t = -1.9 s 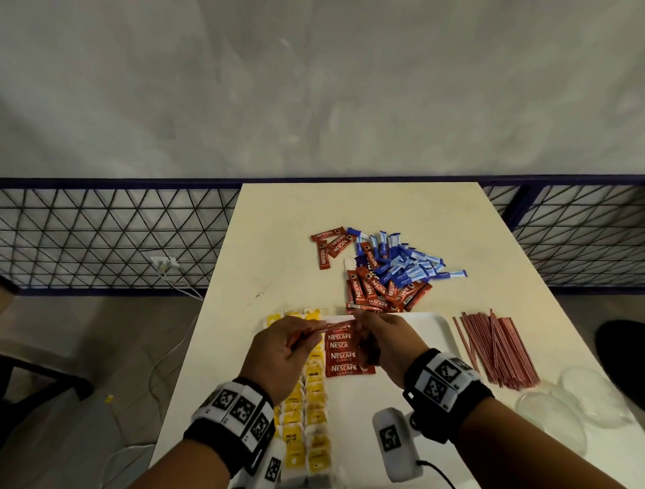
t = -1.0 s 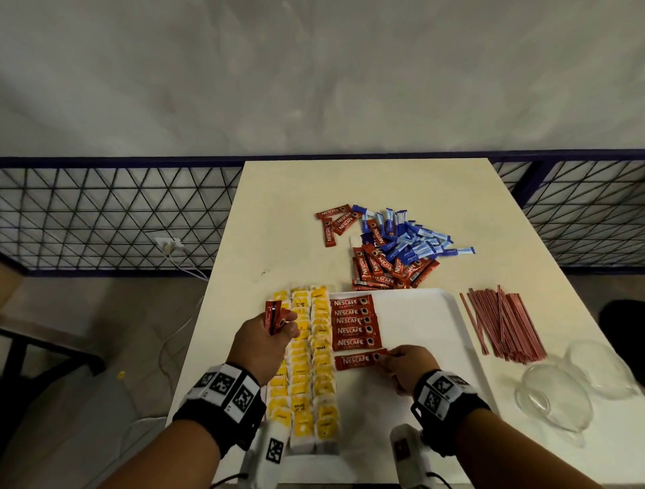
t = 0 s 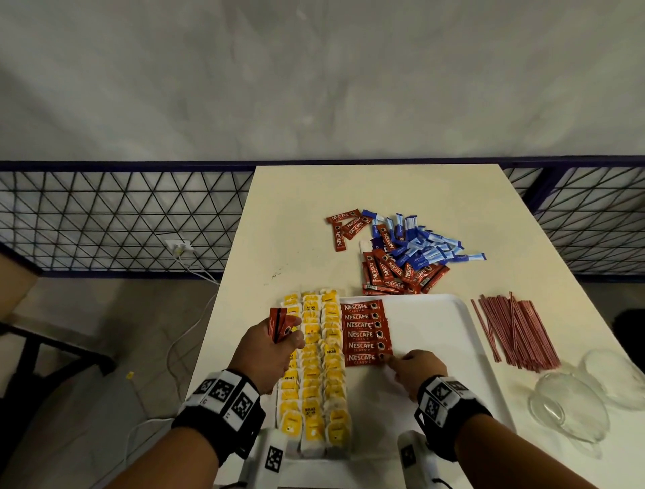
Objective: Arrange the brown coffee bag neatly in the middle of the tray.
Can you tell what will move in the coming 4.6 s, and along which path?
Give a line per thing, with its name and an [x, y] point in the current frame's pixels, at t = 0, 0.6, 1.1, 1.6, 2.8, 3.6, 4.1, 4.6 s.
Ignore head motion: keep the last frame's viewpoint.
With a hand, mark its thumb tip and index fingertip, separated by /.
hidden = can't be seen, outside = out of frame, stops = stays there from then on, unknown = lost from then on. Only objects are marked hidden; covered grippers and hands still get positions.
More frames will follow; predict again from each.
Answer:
brown Nescafe sachet: hidden [318, 345] [353, 330] [378, 369] [369, 373] stops
brown Nescafe sachet: hidden hidden hidden hidden [331, 353] [384, 384] [375, 389] [373, 388]
bunch of brown Nescafe sachets: [279, 324] [298, 367] [301, 347] [282, 349] [320, 368] hidden hidden hidden
left hand: [296, 331]/[300, 322] [314, 383]/[316, 376] [325, 333]/[325, 336] [298, 341]/[301, 354] [348, 370]/[339, 379] [285, 360]/[278, 371] [277, 374]/[272, 388] [281, 372]/[274, 387]
right hand: [381, 354]/[395, 373] [333, 322]/[332, 330] [383, 333]/[386, 326] [403, 367]/[402, 373] [329, 349]/[335, 353] [408, 382]/[407, 388] [403, 387]/[403, 392] [393, 380]/[401, 393]

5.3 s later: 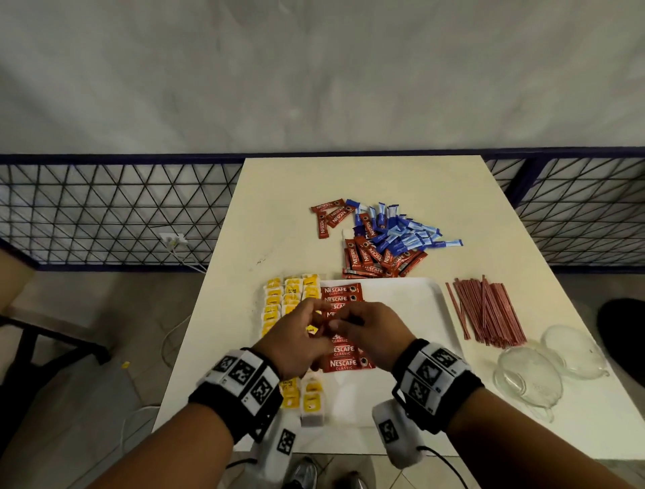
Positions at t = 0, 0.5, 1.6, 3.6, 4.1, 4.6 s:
brown Nescafe sachet: [326, 320] [348, 319] [350, 379] stops
left hand: [330, 342]/[334, 314] [329, 317]/[334, 317] [251, 355]/[249, 368] unknown
right hand: [328, 322]/[331, 330] [367, 311]/[364, 318] [370, 373]/[372, 381] unknown

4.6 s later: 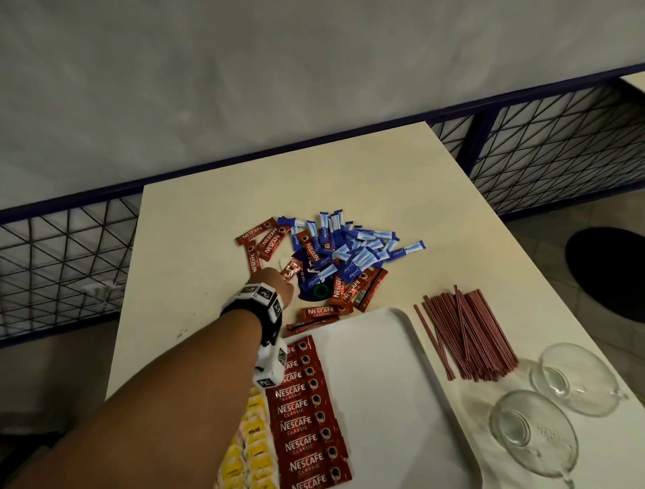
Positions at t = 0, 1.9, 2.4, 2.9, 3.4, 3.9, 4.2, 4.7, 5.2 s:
brown Nescafe sachet: hidden hidden [312, 445] [218, 463] [317, 484] outside outside outside outside
bunch of brown Nescafe sachets: hidden hidden [202, 434] [178, 439] outside outside outside outside outside

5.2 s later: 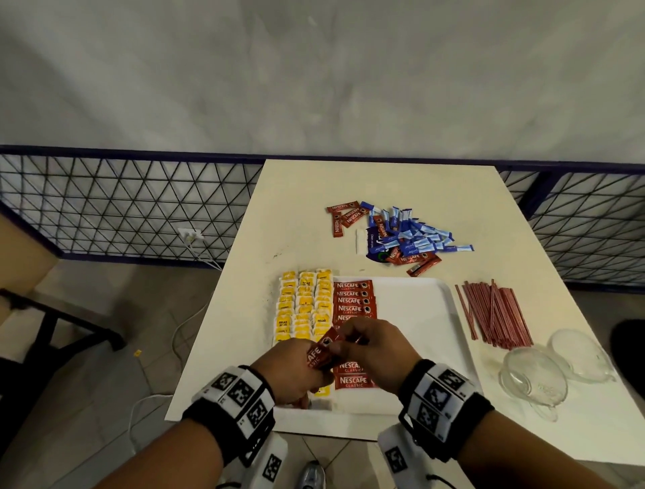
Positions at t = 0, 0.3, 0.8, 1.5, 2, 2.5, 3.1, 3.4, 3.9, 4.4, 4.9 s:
brown Nescafe sachet: [324, 346] [342, 328] [362, 372] [359, 393] stops
brown Nescafe sachet: hidden hidden hidden hidden [324, 364] [342, 343] [359, 358] [361, 396] [357, 400] [360, 405] [360, 405]
brown Nescafe sachet: hidden hidden hidden hidden hidden hidden hidden hidden hidden [318, 349] [320, 310]
bunch of brown Nescafe sachets: [310, 363] [292, 347] [309, 345] [285, 355] [312, 377] [289, 360] [311, 346] [292, 359] [280, 363] [307, 356] [279, 311]
left hand: [332, 375]/[329, 374] [321, 348]/[311, 360] [323, 352]/[319, 361] [297, 363]/[292, 370] [336, 385]/[330, 388] [312, 352]/[308, 375] [329, 355]/[328, 361] [305, 369]/[305, 374] [296, 372]/[295, 378] [335, 376]/[327, 353] [299, 318]/[297, 323]
right hand: [331, 342]/[335, 346] [369, 322]/[376, 324] [391, 372]/[391, 372] [378, 392]/[390, 392] [326, 345]/[331, 348] [370, 338]/[373, 340] [389, 359]/[388, 361] [386, 397]/[390, 397] [378, 399]/[390, 393] [321, 354]/[324, 361] [326, 307]/[327, 318]

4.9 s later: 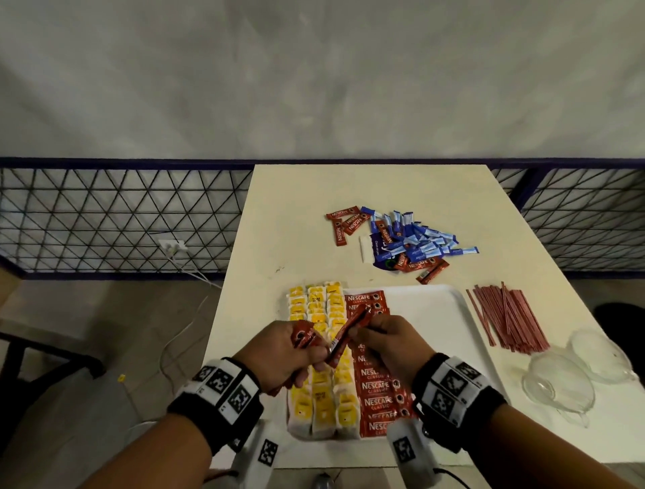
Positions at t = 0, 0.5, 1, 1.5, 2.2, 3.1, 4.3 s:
brown Nescafe sachet: [347, 335] [343, 303] [358, 271] [373, 284] [364, 295] stops
brown Nescafe sachet: hidden hidden hidden hidden hidden [360, 268] [370, 302]
brown Nescafe sachet: hidden hidden hidden hidden hidden [325, 264] [282, 293]
bunch of brown Nescafe sachets: [302, 340] [310, 306] [313, 266] [307, 276] [281, 296] hidden hidden
left hand: [325, 347]/[324, 352] [323, 313]/[323, 315] [334, 273]/[334, 266] [326, 278]/[320, 271] [301, 296]/[295, 293] [342, 271]/[343, 278] [299, 294]/[300, 290]
right hand: [352, 330]/[355, 343] [357, 292]/[353, 303] [379, 265]/[376, 264] [393, 282]/[389, 286] [379, 289]/[385, 294] [377, 262]/[377, 272] [384, 303]/[390, 312]

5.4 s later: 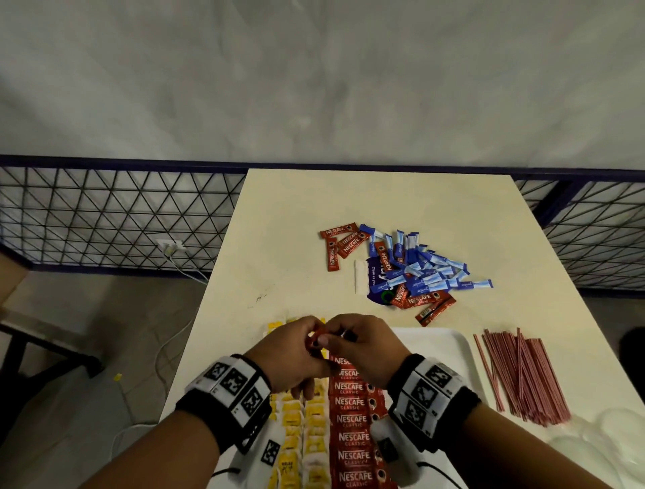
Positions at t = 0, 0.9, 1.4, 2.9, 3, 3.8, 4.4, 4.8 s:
brown Nescafe sachet: [315, 341] [361, 353] [355, 360] stops
small bunch of brown Nescafe sachets: [343, 243] [343, 243] [343, 243] [343, 243] [343, 243] hidden hidden [294, 312]
left hand: [339, 364]/[334, 340] [261, 341]/[262, 351] [250, 362]/[252, 368] unknown
right hand: [316, 338]/[316, 339] [390, 352]/[387, 360] [374, 356]/[381, 365] unknown

